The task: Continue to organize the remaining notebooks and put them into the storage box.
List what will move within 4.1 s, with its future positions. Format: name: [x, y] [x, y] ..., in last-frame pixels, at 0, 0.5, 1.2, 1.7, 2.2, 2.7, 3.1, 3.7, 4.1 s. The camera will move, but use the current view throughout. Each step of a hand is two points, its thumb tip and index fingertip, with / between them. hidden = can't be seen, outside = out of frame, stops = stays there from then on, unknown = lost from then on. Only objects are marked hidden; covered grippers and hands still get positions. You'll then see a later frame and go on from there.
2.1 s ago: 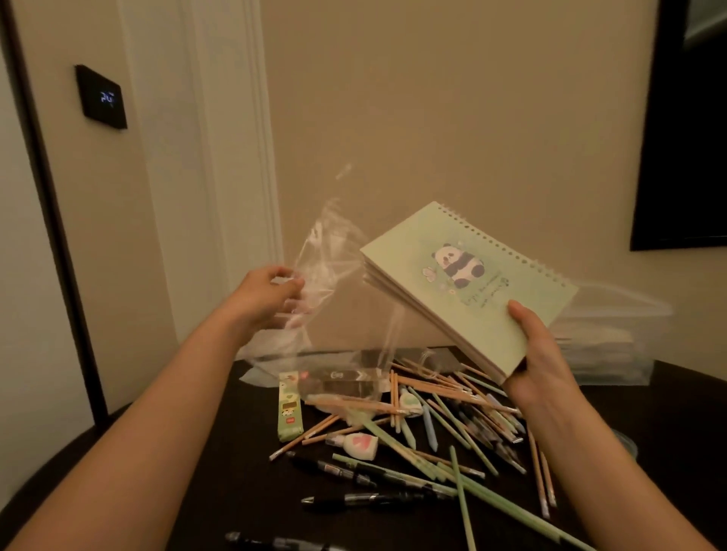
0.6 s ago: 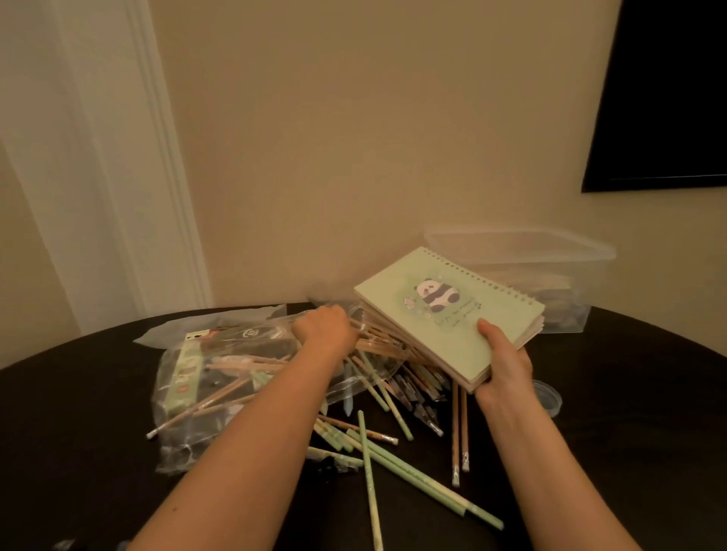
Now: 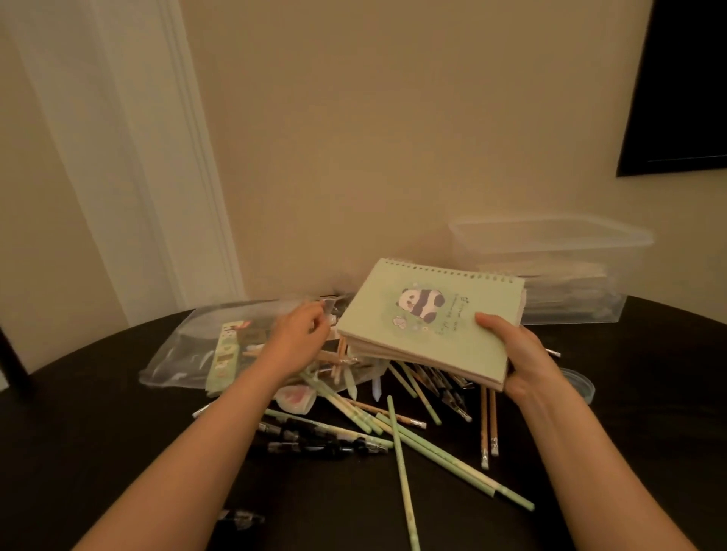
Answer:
stack of spiral notebooks with green panda cover: [434, 322] [423, 346] [421, 350] [419, 347] [420, 350] [423, 350] [421, 352] [437, 322] [426, 336]
clear plastic bag: [239, 344] [236, 349] [241, 350] [238, 346] [242, 329] [256, 317] [257, 319] [263, 330] [258, 330]
left hand: [327, 321]/[322, 335] [333, 323]/[324, 337] [337, 330]/[333, 342] [334, 336]/[327, 347] [324, 343]/[317, 348] [324, 342]/[320, 339] [326, 342]/[320, 351] [330, 336]/[325, 347] [327, 327]/[327, 341]
right hand: [468, 318]/[472, 312] [465, 339]/[460, 340] [462, 343]/[459, 343] [460, 342]/[461, 339] [459, 344]/[461, 339] [462, 345]/[462, 338] [462, 346]/[462, 343] [487, 326]/[478, 332] [467, 330]/[474, 322]

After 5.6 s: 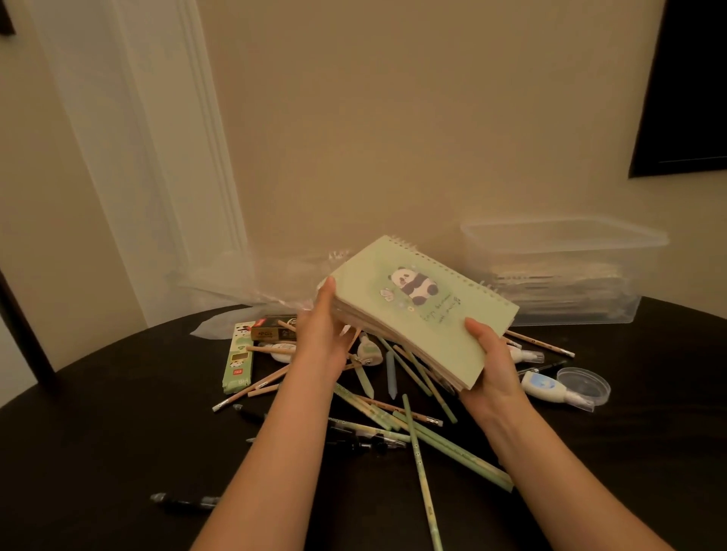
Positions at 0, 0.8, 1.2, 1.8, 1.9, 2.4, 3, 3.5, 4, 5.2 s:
stack of spiral notebooks with green panda cover: [420, 309] [389, 318] [394, 318] [384, 324] [384, 323] [389, 314] [386, 314] [398, 311] [396, 309] [405, 302]
clear plastic bag: [270, 278] [255, 211] [270, 253] [250, 226] [251, 221] [260, 229] [272, 202] [298, 246] [318, 243] [399, 299]
left hand: [336, 282]/[331, 295] [332, 272]/[331, 263] [331, 279]/[329, 269] [324, 269]/[299, 246] [329, 270]/[309, 247] [333, 262]/[330, 258] [326, 260]/[341, 244] [331, 268]/[322, 268] [348, 283]/[337, 270] [385, 303]/[380, 297]
right hand: [456, 320]/[456, 307] [431, 333]/[420, 327] [439, 330]/[433, 324] [427, 336]/[417, 335] [427, 334]/[417, 335] [437, 326]/[423, 326] [428, 330]/[410, 330] [438, 323]/[431, 313] [430, 328]/[431, 315] [439, 317]/[433, 303]

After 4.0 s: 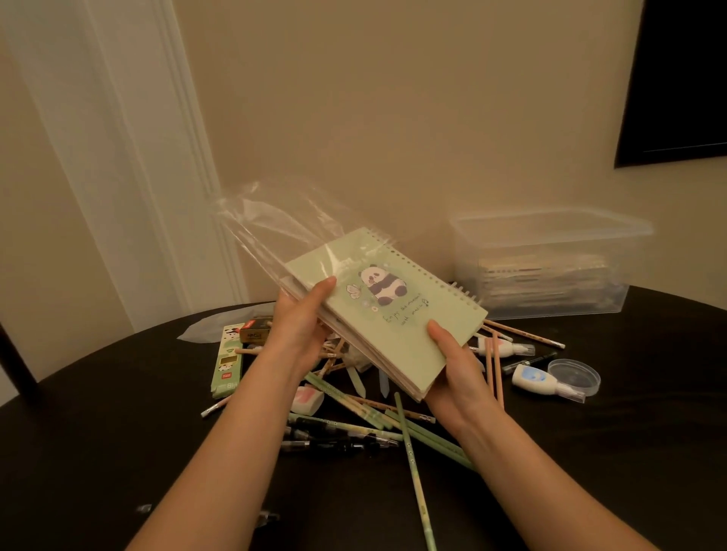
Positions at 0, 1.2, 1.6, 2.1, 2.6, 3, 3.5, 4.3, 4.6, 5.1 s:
stack of spiral notebooks with green panda cover: [386, 307] [394, 299] [368, 319] [335, 326] [309, 317] [304, 316] [306, 315] [316, 301] [278, 314] [251, 321]
clear plastic bag: [304, 242] [389, 296] [356, 310] [319, 313] [288, 299] [284, 303] [286, 304] [319, 301] [286, 313] [275, 314]
left hand: [336, 281]/[325, 269] [374, 301]/[369, 294] [339, 303]/[321, 296] [310, 315]/[280, 305] [292, 310]/[245, 302] [283, 313]/[245, 306] [282, 312]/[246, 306] [315, 309]/[306, 295] [279, 319]/[280, 315] [254, 320]/[265, 313]
right hand: [420, 325]/[421, 311] [428, 314]/[423, 299] [406, 327]/[405, 309] [410, 316]/[417, 307] [378, 279]/[370, 293] [390, 280]/[382, 291] [386, 324]/[376, 321] [385, 313]/[376, 309] [398, 294]/[381, 288] [335, 323]/[388, 301]

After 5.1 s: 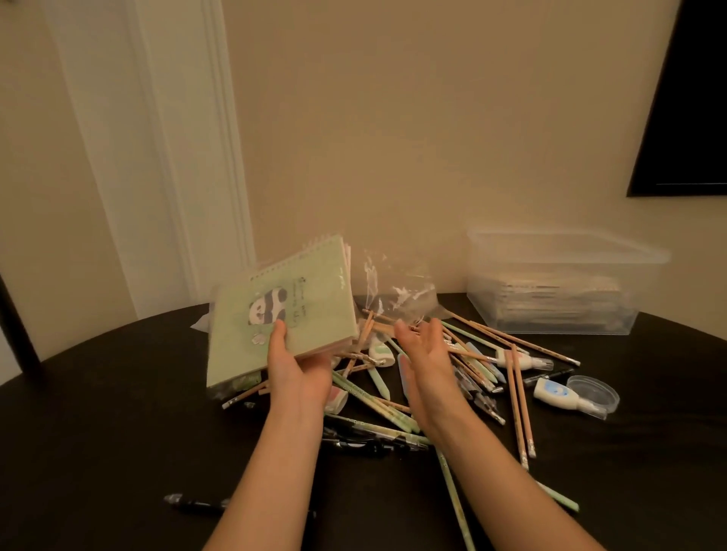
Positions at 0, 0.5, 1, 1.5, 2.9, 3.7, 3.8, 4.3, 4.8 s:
stack of spiral notebooks with green panda cover: [284, 315] [319, 305] [391, 252] [392, 397] [369, 481] stops
clear plastic bag: [307, 310] [336, 302] [406, 248] [392, 361] [367, 463] [367, 467] [368, 468] [365, 473] [365, 480]
left hand: [287, 314]/[296, 308] [325, 309]/[342, 303] [354, 283]/[371, 308] [347, 269]/[345, 287] [307, 337]/[288, 365] [281, 354]/[283, 355] [275, 348]/[281, 350] [283, 342]/[282, 352] [278, 380]/[282, 382]
right hand: [381, 323]/[420, 306] [369, 314]/[369, 300] [444, 241]/[460, 246] [435, 266]/[439, 258] [395, 357]/[400, 367] [423, 348]/[409, 346] [428, 348]/[413, 348] [417, 352]/[415, 359] [416, 388]/[415, 384]

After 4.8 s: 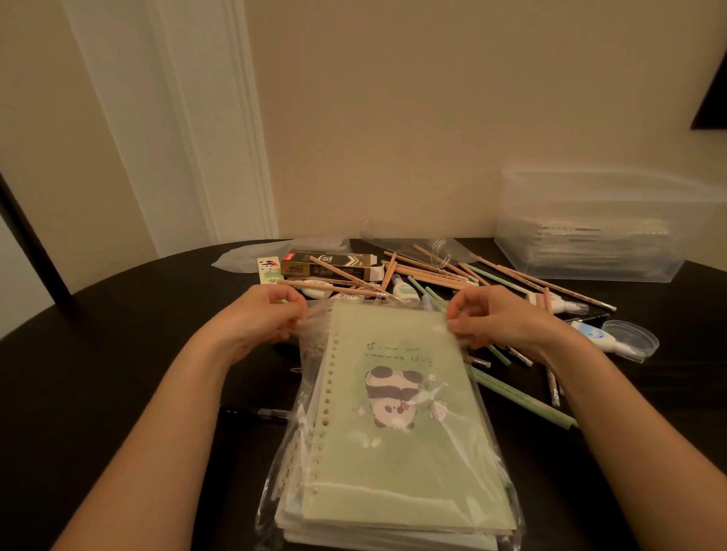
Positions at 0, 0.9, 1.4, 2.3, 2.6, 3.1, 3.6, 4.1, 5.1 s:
stack of spiral notebooks with green panda cover: [395, 416] [395, 420] [393, 418] [374, 381] [368, 349] [363, 227] [441, 133] [504, 129] [524, 128]
clear plastic bag: [392, 410] [391, 418] [389, 415] [371, 381] [366, 347] [357, 223] [435, 135] [499, 136] [527, 130]
left hand: [304, 314]/[308, 316] [351, 315]/[316, 330] [349, 309]/[337, 322] [337, 273]/[346, 293] [324, 239]/[339, 261] [339, 95]/[323, 145] [475, 90]/[429, 67] [541, 160]/[538, 51] [459, 149]/[474, 161]
right hand: [445, 326]/[444, 322] [432, 329]/[454, 351] [441, 329]/[447, 350] [440, 299]/[438, 314] [445, 256]/[450, 261] [492, 160]/[465, 154] [528, 35]/[464, 141] [517, 117]/[498, 125] [675, 43]/[594, 77]

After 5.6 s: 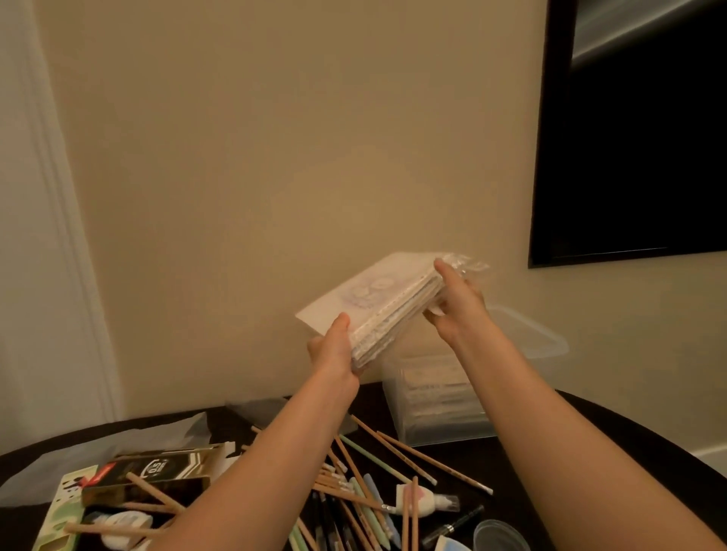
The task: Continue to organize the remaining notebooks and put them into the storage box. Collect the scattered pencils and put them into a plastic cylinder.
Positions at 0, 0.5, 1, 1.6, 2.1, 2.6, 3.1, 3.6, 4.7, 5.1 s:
stack of spiral notebooks with green panda cover: [381, 303] [416, 310] [441, 325] [456, 347] [459, 363] [459, 363] [459, 363] [459, 363] [459, 363] hidden
clear plastic bag: [385, 303] [419, 311] [443, 327] [458, 347] [459, 360] [459, 360] [459, 360] [459, 360] [459, 360] hidden
left hand: [350, 318]/[350, 327] [393, 312]/[377, 324] [416, 321]/[394, 324] [425, 341]/[405, 341] [425, 325]/[418, 341] [398, 337]/[381, 337] [213, 525]/[212, 503] outside unknown
right hand: [428, 262]/[446, 272] [470, 293]/[482, 296] [487, 309]/[508, 335] [485, 339]/[520, 344] [498, 322]/[522, 328] [415, 324]/[435, 331] [260, 521]/[277, 518] outside outside outside

